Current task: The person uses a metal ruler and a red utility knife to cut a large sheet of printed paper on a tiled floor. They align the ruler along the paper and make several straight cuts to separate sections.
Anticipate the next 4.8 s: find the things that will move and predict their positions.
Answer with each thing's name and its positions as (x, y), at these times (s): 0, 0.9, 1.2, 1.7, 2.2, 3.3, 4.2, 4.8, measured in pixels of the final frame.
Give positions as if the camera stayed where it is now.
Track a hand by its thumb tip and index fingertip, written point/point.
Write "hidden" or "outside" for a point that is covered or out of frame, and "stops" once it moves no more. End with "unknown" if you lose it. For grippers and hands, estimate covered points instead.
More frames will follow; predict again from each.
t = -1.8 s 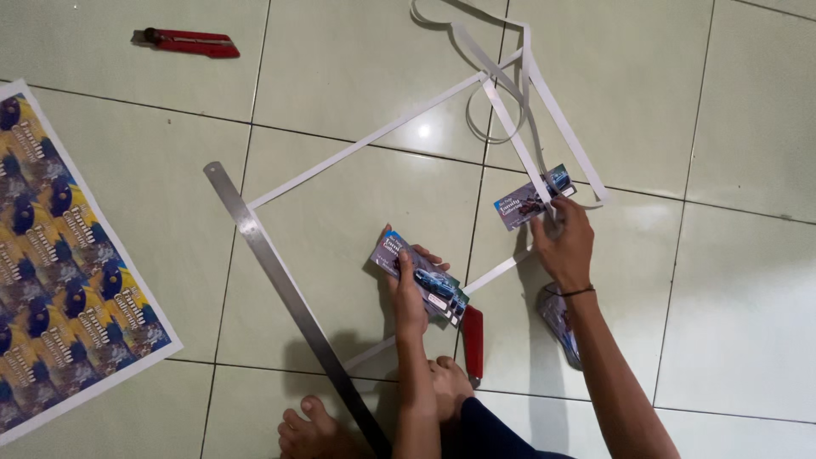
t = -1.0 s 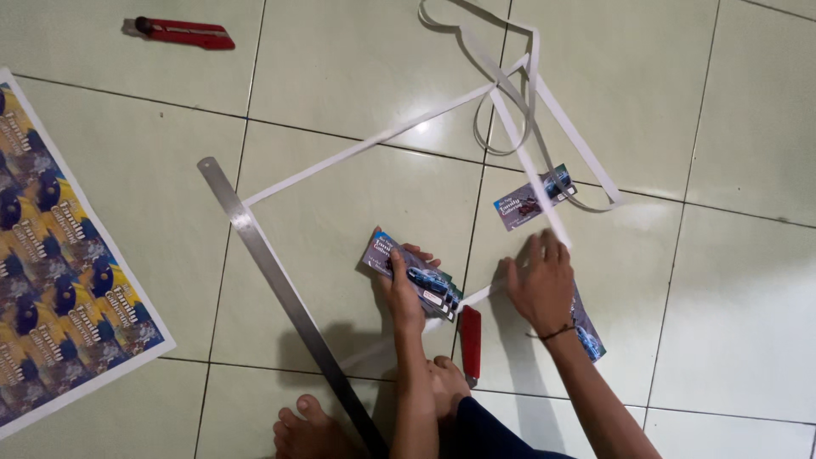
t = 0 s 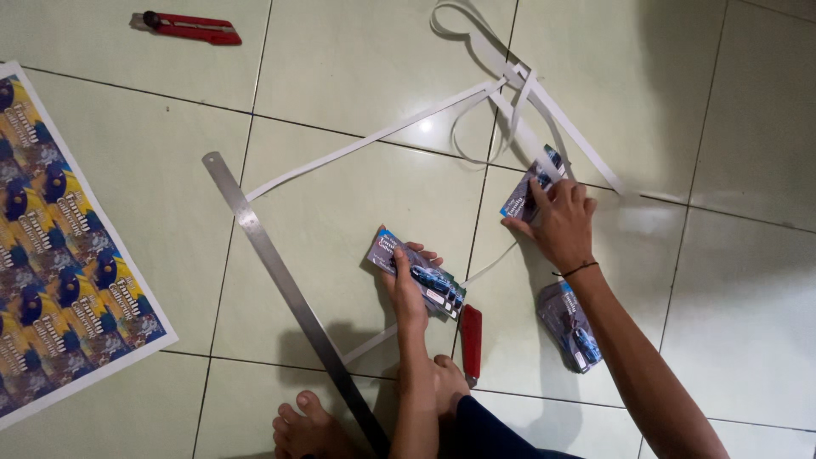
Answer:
stack of cut printed cards: (417, 272) (416, 274) (414, 276) (414, 274) (387, 264) (397, 273) (451, 278) (562, 330)
small bunch of cut printed cards: (533, 189) (530, 196) (525, 208) (520, 223) (398, 259) hidden hidden hidden
left hand: (395, 253)/(414, 249) (397, 259)/(416, 257) (393, 254)/(410, 248) (399, 256)/(383, 237) (391, 255)/(362, 235) (367, 257)/(361, 242) (438, 270)/(427, 234) (512, 292)/(520, 275)
right hand: (506, 233)/(537, 190) (507, 232)/(548, 174) (502, 236)/(518, 197) (482, 221)/(537, 186) (412, 280)/(435, 271) (412, 334)/(441, 292) (452, 326)/(473, 302) (547, 366)/(599, 335)

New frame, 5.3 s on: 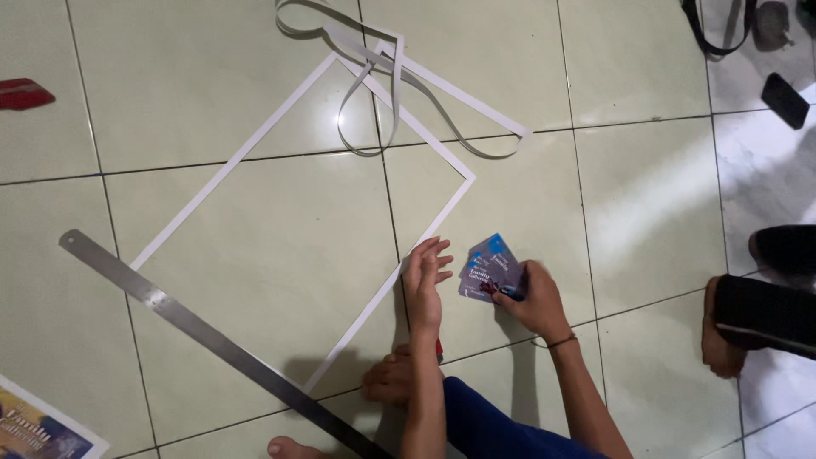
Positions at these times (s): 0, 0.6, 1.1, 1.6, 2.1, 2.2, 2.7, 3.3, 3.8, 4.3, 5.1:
stack of cut printed cards: (492, 277) (449, 293) (444, 278) (411, 272) (455, 262) (475, 260) (485, 260) (482, 268) stops
white paper border offcut: (235, 161) (235, 161) (235, 161) (235, 161) (235, 161) (235, 161) (235, 161) (232, 152) (236, 152) (339, 93) (387, 69)
long metal ruler: (227, 349) (227, 349) (227, 349) (227, 349) (227, 349) (227, 349) (227, 349) (219, 347) (223, 317) (256, 217) (241, 270)
left hand: (431, 262)/(438, 245) (480, 288)/(476, 262) (432, 265)/(451, 258) (421, 266)/(391, 238) (430, 262)/(375, 224) (396, 252)/(360, 230) (299, 271)/(294, 265) (236, 341)/(206, 350) (239, 320)/(240, 321) (283, 245)/(281, 237) (280, 267)/(276, 258)
right hand: (492, 307)/(517, 283) (450, 316)/(446, 293) (475, 277)/(463, 285) (427, 321)/(449, 303) (460, 302)/(473, 285) (475, 299)/(496, 273) (479, 292)/(512, 259) (412, 272)/(405, 253) (388, 256)/(399, 259) outside/(483, 16) (326, 346)/(320, 346)

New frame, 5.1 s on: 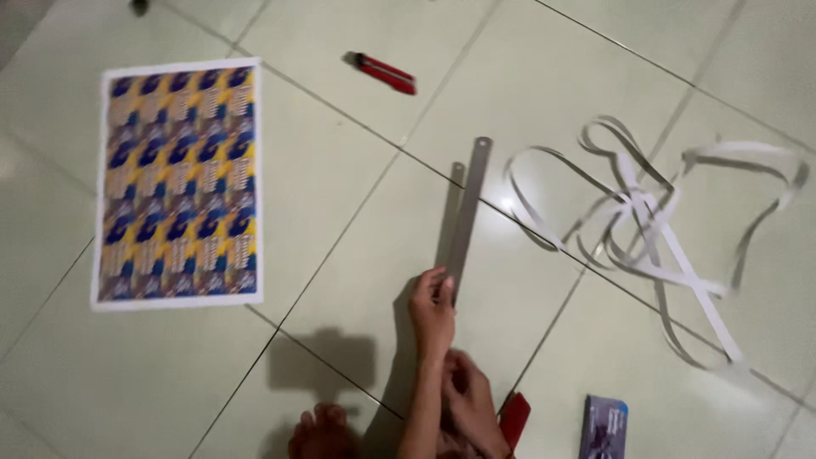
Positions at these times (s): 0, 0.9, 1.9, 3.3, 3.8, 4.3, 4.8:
long metal ruler: (451, 274) (507, 414) (507, 414) (366, 341) (408, 343) (386, 378) (371, 342)
yellow and blue printed sheet: (180, 184) (448, 102) (378, 200) (299, 251) (326, 295) (333, 294) (347, 308)
left hand: (448, 287)/(448, 278) (420, 270)/(408, 227) (420, 377)/(423, 363) (373, 344)/(386, 314) (452, 413)/(431, 345) (408, 283)/(391, 240) (401, 289)/(399, 253)
right hand: (441, 373)/(434, 368) (421, 299)/(425, 268) (439, 340)/(439, 348) (433, 327)/(433, 329) (469, 311)/(472, 308) (444, 359)/(464, 340) (425, 358)/(441, 339)

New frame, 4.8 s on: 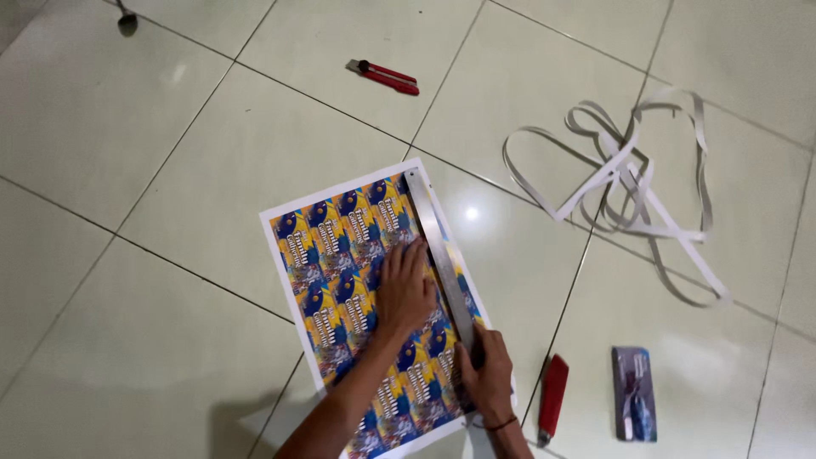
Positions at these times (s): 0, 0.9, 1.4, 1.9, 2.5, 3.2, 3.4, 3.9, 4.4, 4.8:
long metal ruler: (459, 310) (457, 265) (462, 277) (465, 285) (469, 278) (471, 284) (471, 284) (472, 286) stops
left hand: (430, 283)/(426, 247) (438, 241)/(418, 202) (444, 243)/(427, 201) (444, 245)/(424, 202) (442, 240)/(425, 196) stops
right hand: (461, 352)/(473, 331) (463, 340)/(476, 312) unknown

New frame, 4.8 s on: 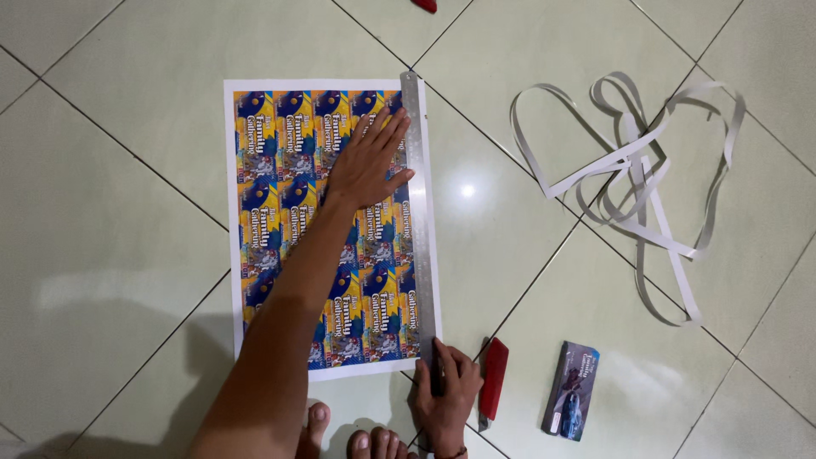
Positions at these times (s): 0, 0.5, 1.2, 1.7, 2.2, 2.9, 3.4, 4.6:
right hand: (421, 370)/(439, 348) (425, 404)/(443, 386) stops

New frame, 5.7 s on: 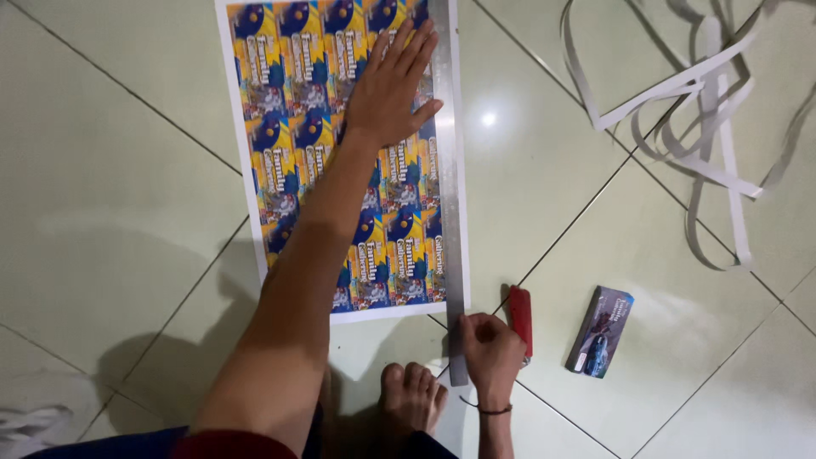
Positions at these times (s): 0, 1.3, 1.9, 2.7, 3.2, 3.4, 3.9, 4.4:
long metal ruler: (449, 163) (453, 182) (450, 151) (448, 169) (452, 184) stops
red utility knife: (520, 321) (520, 321) (520, 321) (520, 321) (521, 313) (516, 310) (572, 122) (495, 19)
left hand: (445, 106)/(439, 41) (449, 110)/(441, 39) (450, 104)/(441, 37) (448, 113)/(439, 42) (452, 125)/(439, 40) (446, 145)/(439, 34) (444, 103)/(443, 64) (446, 55)/(442, 16)
right hand: (468, 325)/(466, 331) (469, 329)/(469, 340) (467, 319)/(466, 328) (465, 282)/(466, 292) (498, 311)/(536, 296) (501, 325)/(527, 306) (563, 175)/(573, 177) (486, 45)/outside

